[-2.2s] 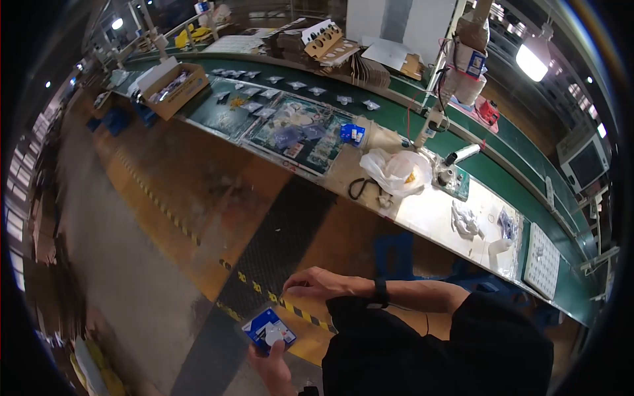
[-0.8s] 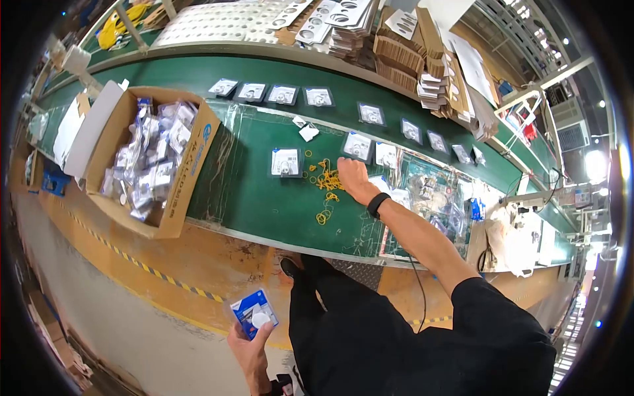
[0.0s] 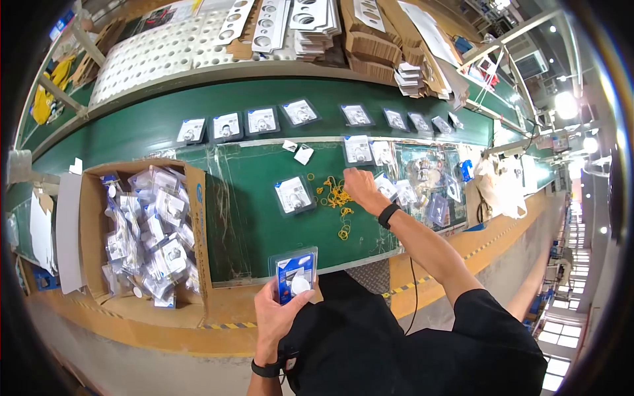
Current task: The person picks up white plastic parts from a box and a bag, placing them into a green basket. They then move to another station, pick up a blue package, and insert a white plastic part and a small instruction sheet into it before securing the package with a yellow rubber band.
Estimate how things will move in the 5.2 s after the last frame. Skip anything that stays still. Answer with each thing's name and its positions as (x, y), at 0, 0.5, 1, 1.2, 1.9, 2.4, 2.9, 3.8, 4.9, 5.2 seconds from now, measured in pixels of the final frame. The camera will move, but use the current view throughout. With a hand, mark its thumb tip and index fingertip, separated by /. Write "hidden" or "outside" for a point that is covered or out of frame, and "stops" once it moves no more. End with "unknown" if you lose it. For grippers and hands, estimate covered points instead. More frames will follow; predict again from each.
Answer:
blue blister package: (295, 276) (306, 273) (362, 307) (337, 312) (376, 332) (302, 314) (151, 279) hidden hidden hidden
blue blister package: (293, 195) (293, 195) (293, 195) (293, 195) (293, 195) (293, 195) (293, 195) (291, 202) (257, 244) (248, 236)
yellow rubber band: (345, 181) (360, 197) (370, 263) (374, 297) (380, 286) (302, 311) hidden hidden hidden hidden
left hand: (311, 291)/(299, 278) (319, 293)/(311, 274) (374, 326)/(367, 306) (351, 329)/(337, 309) (384, 350)/(370, 330) (320, 331)/(300, 309) (152, 285)/(150, 277) (295, 208)/(287, 205) (252, 245)/(257, 239) (244, 236)/(250, 231)
right hand: (350, 180)/(350, 178) (368, 199)/(364, 190) (374, 321)/(357, 275) (393, 306)/(386, 285) (383, 269)/(383, 277) (358, 298)/(346, 277) (266, 282)/(268, 284) (303, 211)/(307, 204) (288, 147)/(290, 145) (286, 163)/(287, 154)

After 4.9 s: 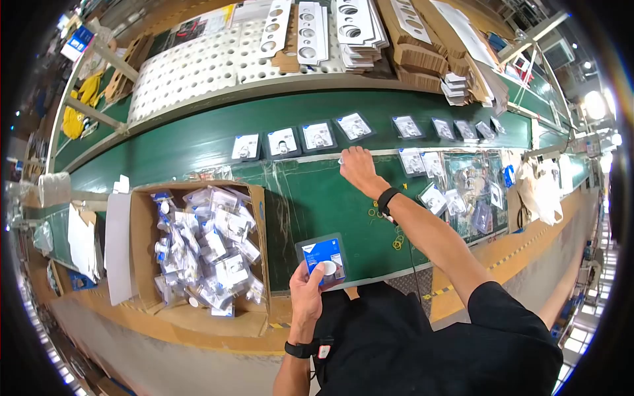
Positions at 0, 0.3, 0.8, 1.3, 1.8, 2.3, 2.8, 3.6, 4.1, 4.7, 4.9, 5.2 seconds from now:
blue blister package: (323, 260) (315, 253) (383, 277) (405, 289) (398, 281) (404, 288) (409, 291) (393, 292) (343, 281) (351, 281) (367, 284) (396, 296)
small folded instruction sheet: (343, 158) (347, 174) (423, 248) (432, 261) (441, 259) (444, 250) (429, 277) (406, 286) (348, 280) (356, 279) (373, 283) (403, 295)
yellow rubber band: hidden hidden hidden hidden hidden hidden hidden hidden (397, 200) (408, 202) (414, 217) (421, 251)
left hand: (320, 264)/(325, 257) (313, 256)/(318, 250) (383, 286)/(384, 273) (421, 304)/(413, 290) (414, 296)/(402, 284) (418, 306)/(405, 283) (423, 308)/(411, 284) (400, 305)/(392, 288) (354, 295)/(346, 279) (361, 295)/(353, 278) (380, 300)/(370, 283) (409, 317)/(398, 293)
right hand: (345, 162)/(347, 160) (350, 184)/(350, 174) (423, 258)/(419, 244) (431, 265)/(430, 260) (441, 266)/(434, 259) (450, 258)/(442, 249) (434, 276)/(431, 269) (419, 285)/(403, 285) (399, 202)/(399, 199) (416, 201)/(411, 196) (427, 215)/(416, 210) (436, 248)/(421, 247)

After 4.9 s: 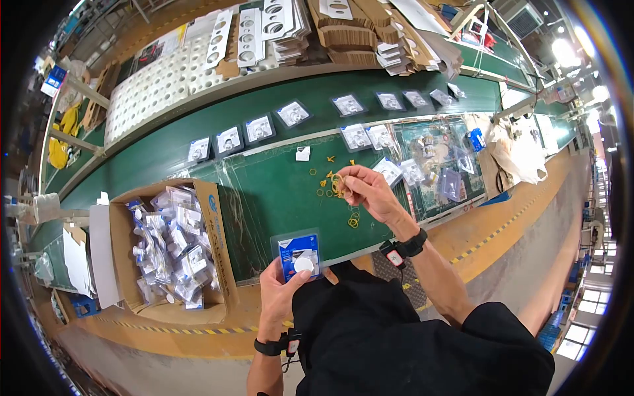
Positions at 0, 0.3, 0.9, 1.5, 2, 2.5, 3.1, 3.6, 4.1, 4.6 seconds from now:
blue blister package: (299, 256) (327, 265) (355, 290) (365, 334) (317, 292) (345, 275) (349, 275) (316, 266) (208, 268) (177, 238)
small folded instruction sheet: (302, 254) (332, 264) (363, 291) (339, 292) (320, 292) hidden hidden hidden hidden hidden
yellow rubber band: (337, 183) (339, 213) (345, 260) (347, 282) (351, 283) (369, 252) (355, 270) (310, 264) hidden hidden
left hand: (309, 271)/(301, 255) (340, 287)/(328, 263) (364, 313)/(353, 268) (343, 357)/(364, 320) (314, 314)/(320, 282) (363, 297)/(355, 278) (351, 288)/(348, 264) (306, 280)/(298, 264) (186, 274)/(195, 270) (173, 255)/(172, 247)
right hand: (350, 178)/(339, 176) (354, 208)/(339, 209) (358, 256)/(349, 254) (346, 255)/(343, 261) (380, 285)/(373, 286) (380, 237)/(378, 245) (369, 270)/(367, 255) (320, 257)/(319, 258) (224, 245)/(229, 252) (372, 189)/(373, 188)

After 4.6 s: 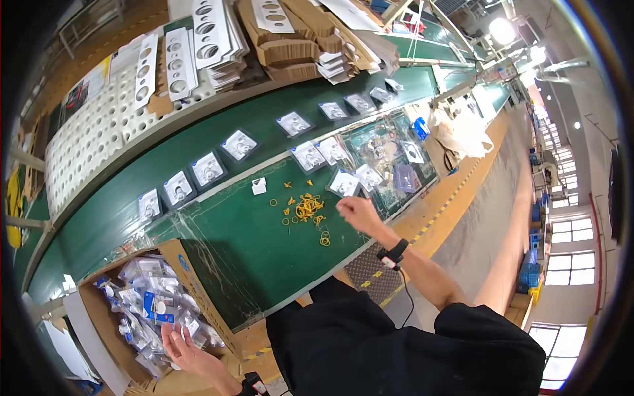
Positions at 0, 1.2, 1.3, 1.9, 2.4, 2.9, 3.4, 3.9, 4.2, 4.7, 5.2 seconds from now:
blue blister package: (344, 184) (341, 207) (346, 211) (353, 252) (271, 293) (257, 283) (306, 301) (327, 306) (296, 320) (236, 319) (258, 331)
small folded instruction sheet: (259, 186) (259, 186) (259, 186) (259, 186) (259, 187) (275, 217) (316, 247) (325, 286) (284, 304) (232, 299) (257, 317)
left hand: (171, 335)/(165, 326) (344, 207)/(338, 202) (346, 211)/(343, 206) (356, 253)/(363, 244) (283, 299)/(277, 291) (263, 292)/(258, 284) (331, 319)/(316, 303) (340, 341)/(327, 321) (297, 359)/(283, 332) (230, 344)/(221, 328) (259, 350)/(245, 338)
right hand: (339, 208)/(339, 206) (369, 217)/(362, 204) (374, 231)/(365, 218) (381, 244)/(366, 236) (260, 197)/(258, 190) (268, 221)/(263, 213) (325, 253)/(317, 253) (336, 307)/(319, 310) (289, 327)/(277, 323) (222, 313)/(218, 305) (251, 329)/(245, 324)

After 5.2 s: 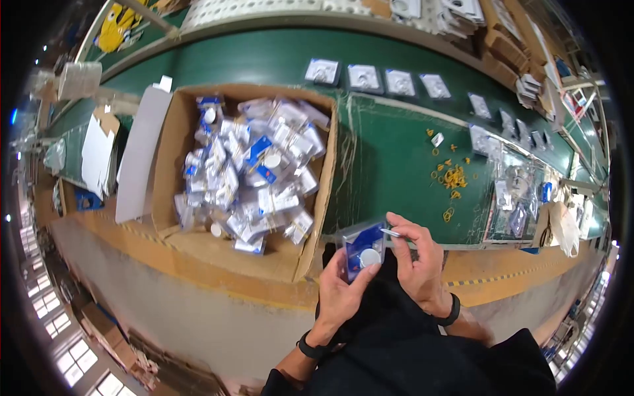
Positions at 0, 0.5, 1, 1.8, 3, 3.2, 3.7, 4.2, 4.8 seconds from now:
blue blister package: (364, 249) (305, 260) (370, 288) (285, 324) (439, 249) (444, 250) (446, 248) (408, 245) (409, 239)
small folded instruction sheet: (390, 233) (348, 215) (382, 262) (298, 305) (431, 248) (439, 250) (439, 247) (403, 245) (405, 240)
left hand: (377, 266)/(366, 246) (312, 284)/(318, 255) (361, 305)/(368, 266) (299, 330)/(293, 303) (437, 267)/(426, 245) (447, 265)/(433, 247) (448, 262)/(434, 245) (414, 259)/(399, 244) (414, 252)/(399, 242)
right hand: (396, 238)/(398, 229) (348, 217)/(349, 203) (396, 268)/(395, 255) (296, 230)/(287, 214) (455, 236)/(449, 227) (468, 226)/(467, 226) (466, 206)/(468, 204) (478, 187)/(481, 182) (468, 196)/(467, 194)

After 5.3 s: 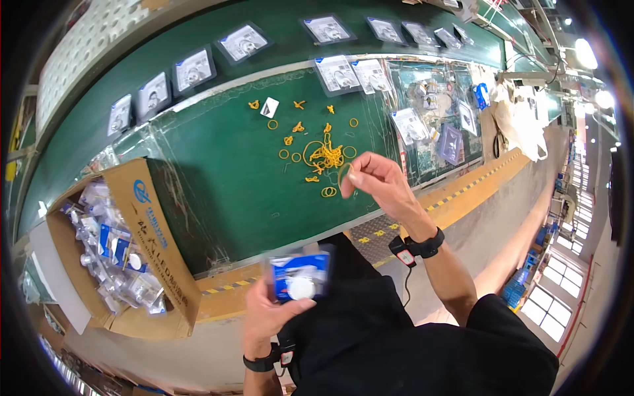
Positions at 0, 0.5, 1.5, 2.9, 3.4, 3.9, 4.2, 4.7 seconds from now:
blue blister package: (299, 275) (372, 344) (282, 375) (132, 302) hidden hidden hidden hidden
blue blister package: (409, 126) (409, 126) (409, 126) (407, 126) (408, 158) (340, 210) (288, 242) (242, 233)
small folded instruction sheet: (303, 272) (364, 327) (279, 339) hidden hidden hidden hidden hidden
small folded instruction sheet: (269, 107) (269, 107) (269, 107) (269, 107) (269, 107) (269, 107) (270, 109) (283, 133)
yellow rubber band: (346, 179) (353, 293) (279, 341) hidden hidden hidden hidden hidden
left hand: (311, 302)/(294, 262) (344, 366)/(357, 316) (304, 369)/(275, 325) (202, 278)/(167, 255) (438, 168)/(435, 161) (376, 214)/(366, 205) (317, 248)/(307, 240) (245, 260)/(243, 241)
right hand: (352, 176)/(350, 179) (367, 307)/(352, 304) (395, 317)/(382, 290) (416, 140)/(426, 129) (449, 165)/(434, 163) (399, 160)/(394, 163) (289, 119)/(289, 109) (281, 134)/(281, 126)

